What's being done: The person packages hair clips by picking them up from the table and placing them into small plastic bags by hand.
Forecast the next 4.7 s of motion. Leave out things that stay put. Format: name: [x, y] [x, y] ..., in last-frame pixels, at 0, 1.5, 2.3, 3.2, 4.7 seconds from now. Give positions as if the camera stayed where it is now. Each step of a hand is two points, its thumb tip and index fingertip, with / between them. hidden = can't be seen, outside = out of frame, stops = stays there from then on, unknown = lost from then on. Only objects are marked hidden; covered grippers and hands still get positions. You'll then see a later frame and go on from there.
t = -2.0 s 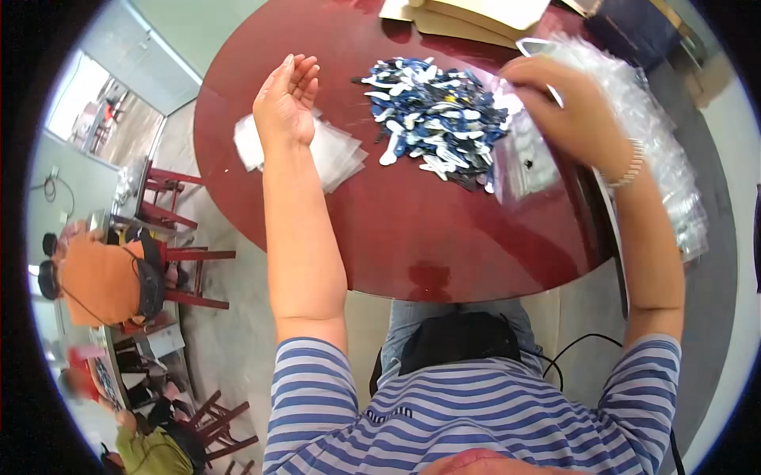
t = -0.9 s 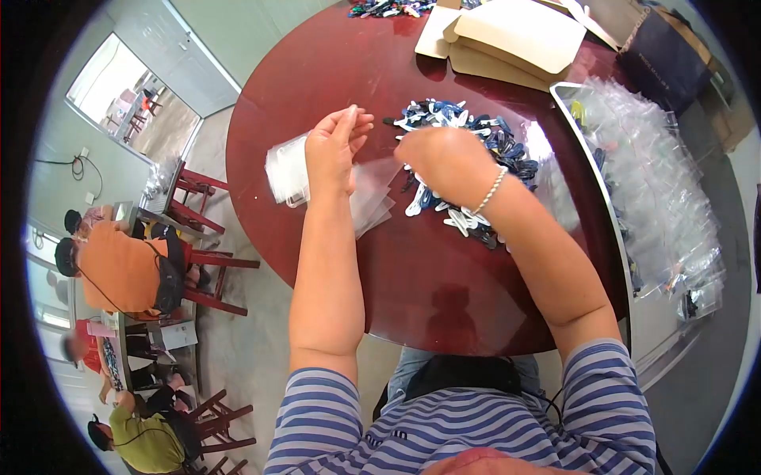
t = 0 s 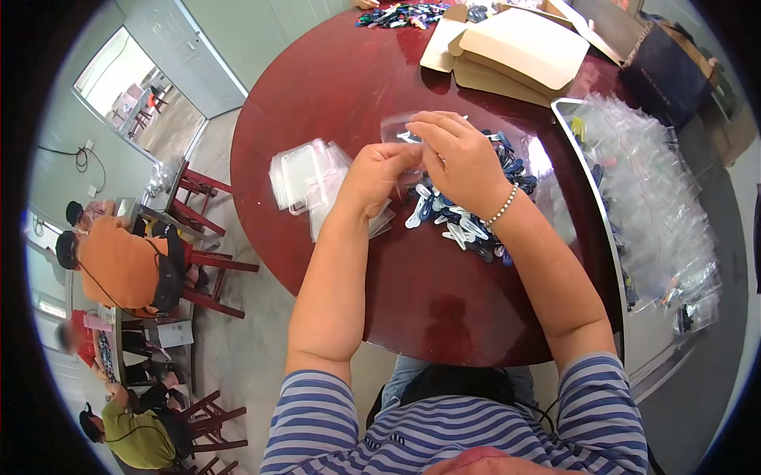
small clear zip bag: [404, 140] [433, 133] [435, 151] [377, 124] [392, 125]
pile of blue, white and black hair clips: [466, 196] [466, 196] [466, 196] [460, 182] [463, 179]
left hand: [414, 145]/[426, 150] [429, 170]/[438, 161] [435, 211]/[449, 178] [401, 141]/[399, 132] [412, 147]/[410, 138]
right hand: [429, 145]/[418, 128] [424, 157]/[430, 156] [430, 200]/[431, 193] [453, 208]/[420, 181] [494, 157]/[492, 135]

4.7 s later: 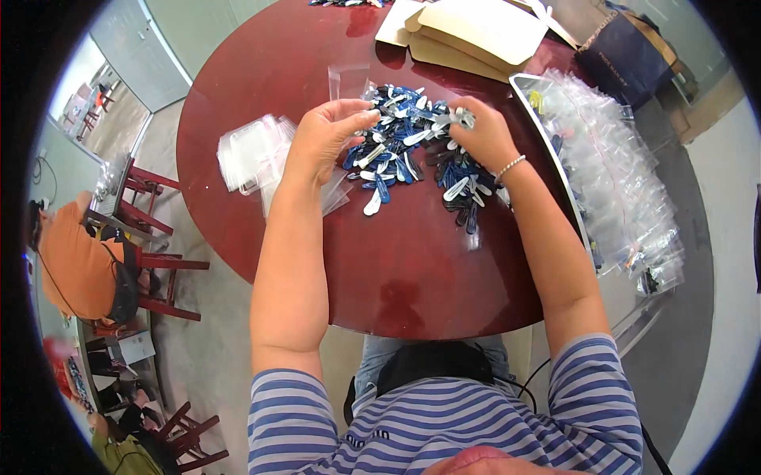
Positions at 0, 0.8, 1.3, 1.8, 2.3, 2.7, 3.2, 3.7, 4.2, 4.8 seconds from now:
small clear zip bag: [351, 93] [355, 95] [360, 97] [357, 92] [381, 102] [395, 109] [376, 98] [339, 90] stops
left hand: [372, 114]/[369, 107] [379, 117]/[372, 110] [382, 119]/[376, 113] [381, 115]/[376, 108] [400, 128]/[395, 117] [411, 144]/[410, 129] [394, 129]/[390, 118] [364, 107]/[362, 104] stops
right hand: [454, 127]/[451, 105] [438, 132]/[431, 126] [449, 152]/[446, 149] [496, 158]/[495, 153] [502, 197]/[503, 189] [408, 104]/[406, 85] [391, 90]/[393, 79] [398, 129]/[393, 125] [407, 121]/[405, 115] [437, 156]/[434, 148]

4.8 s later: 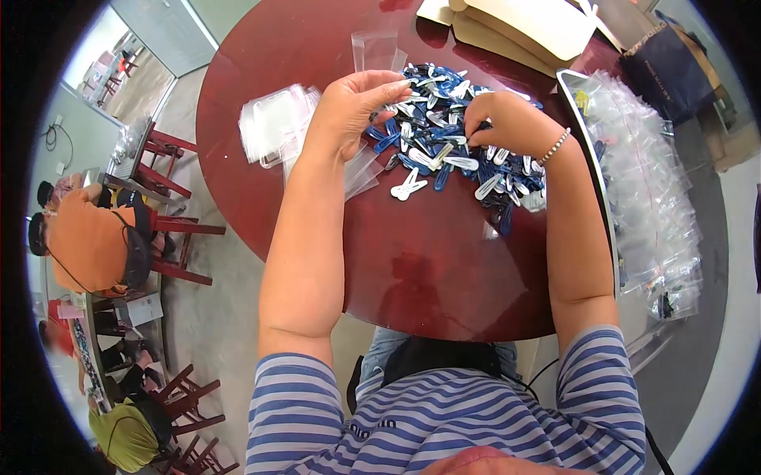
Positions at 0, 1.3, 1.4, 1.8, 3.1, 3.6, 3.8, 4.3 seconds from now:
small clear zip bag: [377, 64] [429, 89] [418, 83] [372, 65] [393, 71] stops
left hand: [402, 84]/[400, 78] [440, 130]/[438, 117] [433, 116]/[432, 104] [398, 81]/[398, 79] [416, 96]/[411, 89] stops
right hand: [478, 146]/[475, 137] [442, 93]/[431, 73] [450, 86]/[444, 71] [444, 154]/[435, 134] [441, 133]/[442, 125] [437, 129]/[438, 126] [428, 130]/[432, 126] [429, 130]/[432, 122]

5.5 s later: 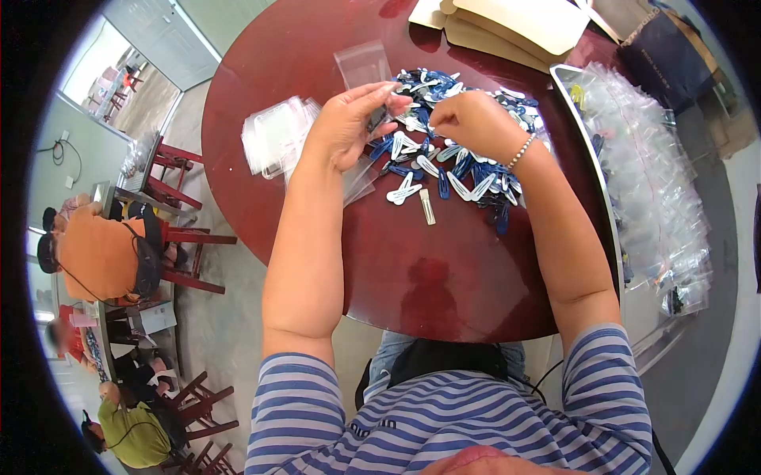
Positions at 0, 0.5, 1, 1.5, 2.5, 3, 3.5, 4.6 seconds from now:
small clear zip bag: [367, 78] [359, 77] [355, 78] [365, 76] [427, 117] [717, 224] [682, 296] hidden
left hand: [388, 88]/[398, 86] [376, 82]/[387, 81] [366, 73]/[388, 78] [374, 78]/[394, 84] [433, 137]/[444, 121] [439, 125]/[446, 117] [565, 285]/[566, 284] outside
right hand: [440, 129]/[437, 121] [428, 153]/[419, 146] [417, 163]/[412, 158] [413, 127]/[418, 128] [441, 132]/[449, 123] [725, 240]/[728, 244] [700, 290]/[702, 294] [334, 158]/[350, 132]

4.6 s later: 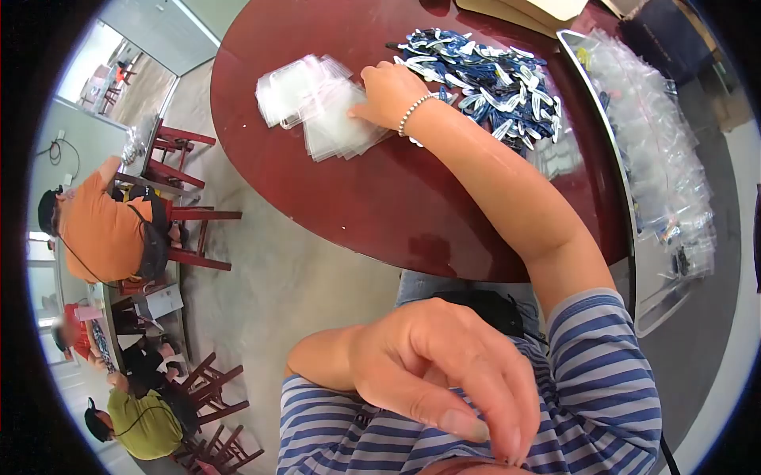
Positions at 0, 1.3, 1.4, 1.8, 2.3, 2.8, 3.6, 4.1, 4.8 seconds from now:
small clear zip bag: [351, 125] [444, 30] [457, 30] [464, 45] [461, 61] [457, 77] [413, 25] stops
pile of blue, white and black hair clips: [482, 83] [482, 83] [482, 83] [482, 83] [482, 83] [482, 83] [477, 90] [484, 87] [476, 99]
left hand: [460, 435]/[509, 449] [452, 42]/[457, 42] [457, 46]/[458, 45] [468, 60]/[470, 56] [462, 71]/[471, 61] [473, 97]/[476, 60] [429, 44]/[417, 35] stops
right hand: [354, 106]/[369, 83] [498, 44]/[506, 23] [485, 54]/[489, 28] [483, 53]/[489, 44] [483, 67]/[478, 57] [480, 99]/[488, 94] [465, 122]/[464, 76] [467, 155]/[444, 137] [534, 85]/[545, 72]

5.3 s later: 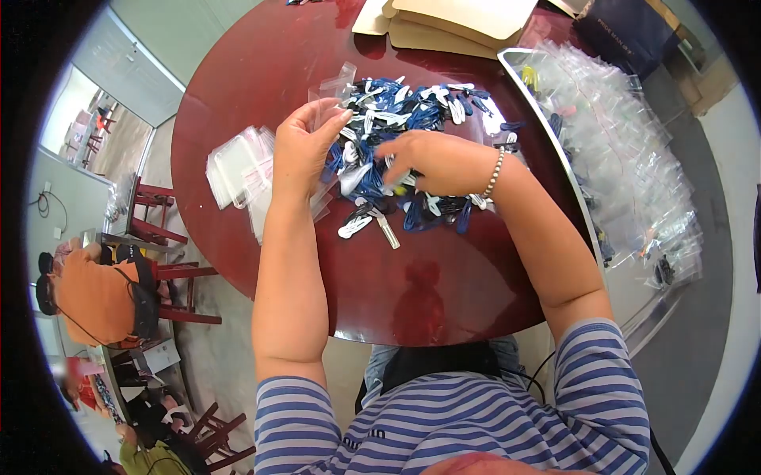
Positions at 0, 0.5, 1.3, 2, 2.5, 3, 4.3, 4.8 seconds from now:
small clear zip bag: [333, 91] [335, 89] [343, 94] [356, 105] [363, 101] [364, 103] [383, 125] [337, 96]
pile of blue, white and black hair clips: [416, 148] [414, 157] [419, 159] [419, 159] [419, 159] [423, 160] [409, 167] [419, 154]
left hand: [349, 113]/[339, 102] [350, 114]/[341, 102] [352, 116]/[344, 104] [354, 125]/[342, 106] [364, 123]/[350, 103] [368, 126]/[354, 108] [383, 139]/[372, 112] [344, 114]/[334, 105]
right hand: [419, 183]/[393, 180] [490, 162]/[490, 147] [443, 94]/[435, 80] [366, 75]/[370, 67] [490, 134]/[498, 124] [464, 211]/[453, 185] [409, 115]/[399, 99] [386, 192]/[362, 162]

